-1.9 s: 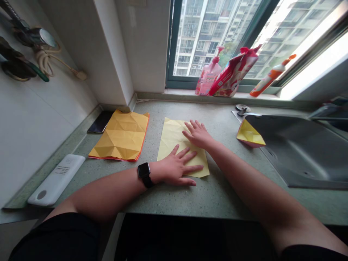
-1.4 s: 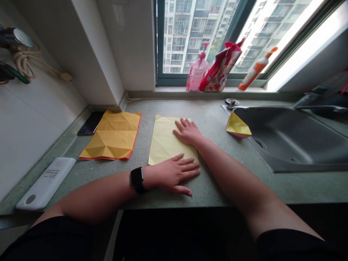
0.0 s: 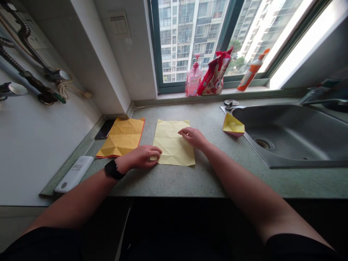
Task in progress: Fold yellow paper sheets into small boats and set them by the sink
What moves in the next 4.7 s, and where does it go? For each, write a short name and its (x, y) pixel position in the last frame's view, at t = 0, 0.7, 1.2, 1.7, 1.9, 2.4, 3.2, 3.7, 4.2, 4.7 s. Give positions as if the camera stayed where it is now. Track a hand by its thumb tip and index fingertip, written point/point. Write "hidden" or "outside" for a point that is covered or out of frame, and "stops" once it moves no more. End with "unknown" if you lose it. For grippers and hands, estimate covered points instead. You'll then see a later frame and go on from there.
left hand: (159, 162)/(157, 164) (149, 132)/(149, 134) (147, 132)/(147, 124) (167, 149)/(168, 140) (168, 151)/(168, 142) (167, 152)/(170, 154) (167, 155)/(171, 155) (169, 158)/(175, 152) (168, 155)/(170, 153) (157, 146)/(155, 150)
right hand: (181, 133)/(177, 134) (191, 130)/(179, 138) (183, 131)/(183, 133) (175, 142)/(173, 138) (173, 149)/(171, 141) (172, 152)/(170, 141) (186, 153)/(181, 135) (177, 142)/(174, 139) (173, 149)/(172, 143) (173, 149)/(172, 143)

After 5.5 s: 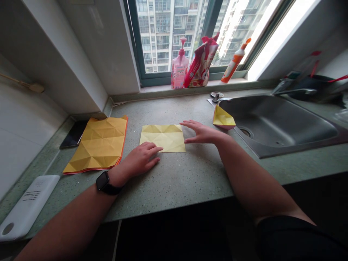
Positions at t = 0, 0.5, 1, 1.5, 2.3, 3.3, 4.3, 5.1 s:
pale yellow paper sheet: (163, 138) (164, 143) (165, 144) (167, 143) (172, 149) (163, 137) stops
left hand: (158, 159)/(163, 152) (157, 159)/(159, 150) (159, 163)/(160, 157) (161, 156)/(162, 159) (145, 139)/(141, 130) (148, 143)/(148, 146) (151, 148)/(148, 139) (155, 150)/(163, 147)
right hand: (184, 143)/(178, 125) (177, 138)/(173, 130) (179, 139)/(172, 132) (177, 134)/(174, 130) (175, 131)/(175, 130) (182, 147)/(172, 143) (177, 141)/(176, 139) (176, 139)/(173, 125)

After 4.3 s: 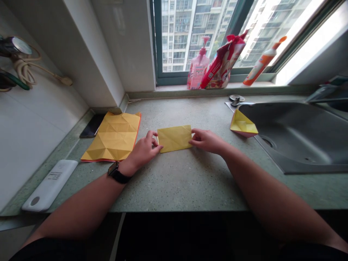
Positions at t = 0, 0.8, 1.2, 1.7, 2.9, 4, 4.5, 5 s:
left hand: (162, 146)/(159, 138) (166, 149)/(173, 147) (167, 150)/(175, 148) (166, 151)/(175, 151) (173, 158)/(175, 157) (161, 156)/(158, 158) (162, 153)/(165, 148) (162, 153)/(165, 144)
right hand: (189, 143)/(188, 140) (187, 140)/(186, 126) (178, 146)/(176, 137) (177, 148)/(176, 135) (181, 146)/(177, 141) (181, 149)/(178, 141) (185, 151)/(178, 141) (191, 141)/(188, 137)

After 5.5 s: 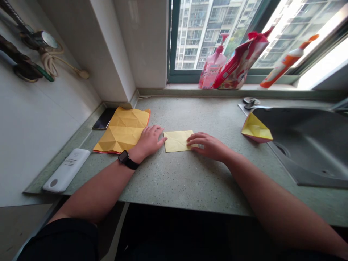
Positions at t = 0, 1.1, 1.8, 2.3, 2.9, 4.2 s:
pale yellow paper sheet: (179, 141) (172, 127) (175, 134) (178, 138) stops
left hand: (165, 138)/(165, 131) (171, 137)/(169, 139) (171, 150)/(171, 149) (173, 152)/(177, 149) (175, 153)/(180, 152) (178, 161)/(181, 157)
right hand: (191, 148)/(187, 149) (194, 140)/(192, 124) (189, 148)/(188, 151) (193, 144)/(193, 145) (192, 142)/(186, 135) (196, 141)/(200, 125)

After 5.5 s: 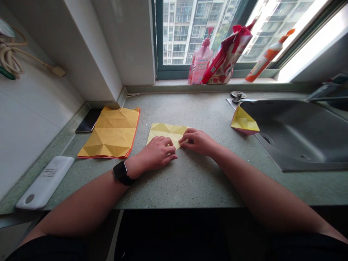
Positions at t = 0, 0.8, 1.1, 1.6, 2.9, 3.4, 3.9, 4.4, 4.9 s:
left hand: (177, 158)/(173, 157) (171, 161)/(168, 161) (171, 161)/(168, 161) (168, 160)/(168, 156) (162, 143)/(165, 141) (163, 152)/(166, 151) (167, 157)/(172, 153) (170, 169)/(177, 160) (167, 157)/(170, 154)
right hand: (180, 144)/(179, 144) (178, 146)/(181, 144) (178, 146)/(182, 142) (177, 147)/(180, 141) (180, 149)/(175, 150) (180, 148)/(175, 148) (178, 149)/(172, 149) (176, 152)/(173, 150) (176, 153)/(174, 151)

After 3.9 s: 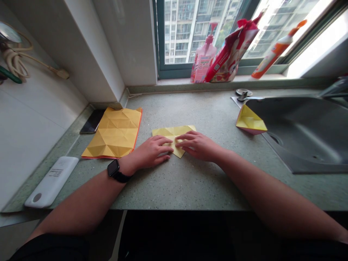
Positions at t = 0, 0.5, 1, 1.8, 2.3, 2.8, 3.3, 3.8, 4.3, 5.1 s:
left hand: (169, 157)/(174, 153) (172, 170)/(180, 160) (169, 158)/(172, 154) (148, 136)/(146, 136) (170, 161)/(174, 158) (176, 178)/(180, 159) (177, 176)/(181, 158) (176, 175)/(180, 159) (176, 169)/(177, 158) (169, 153)/(169, 143)
right hand: (181, 149)/(175, 150) (178, 152)/(175, 150) (178, 154)/(176, 151) (178, 154)/(177, 150) (179, 152)/(176, 151) (178, 149)/(176, 150) (180, 147)/(172, 145) (179, 145)/(172, 138) (180, 148)/(174, 145) (181, 155)/(170, 151)

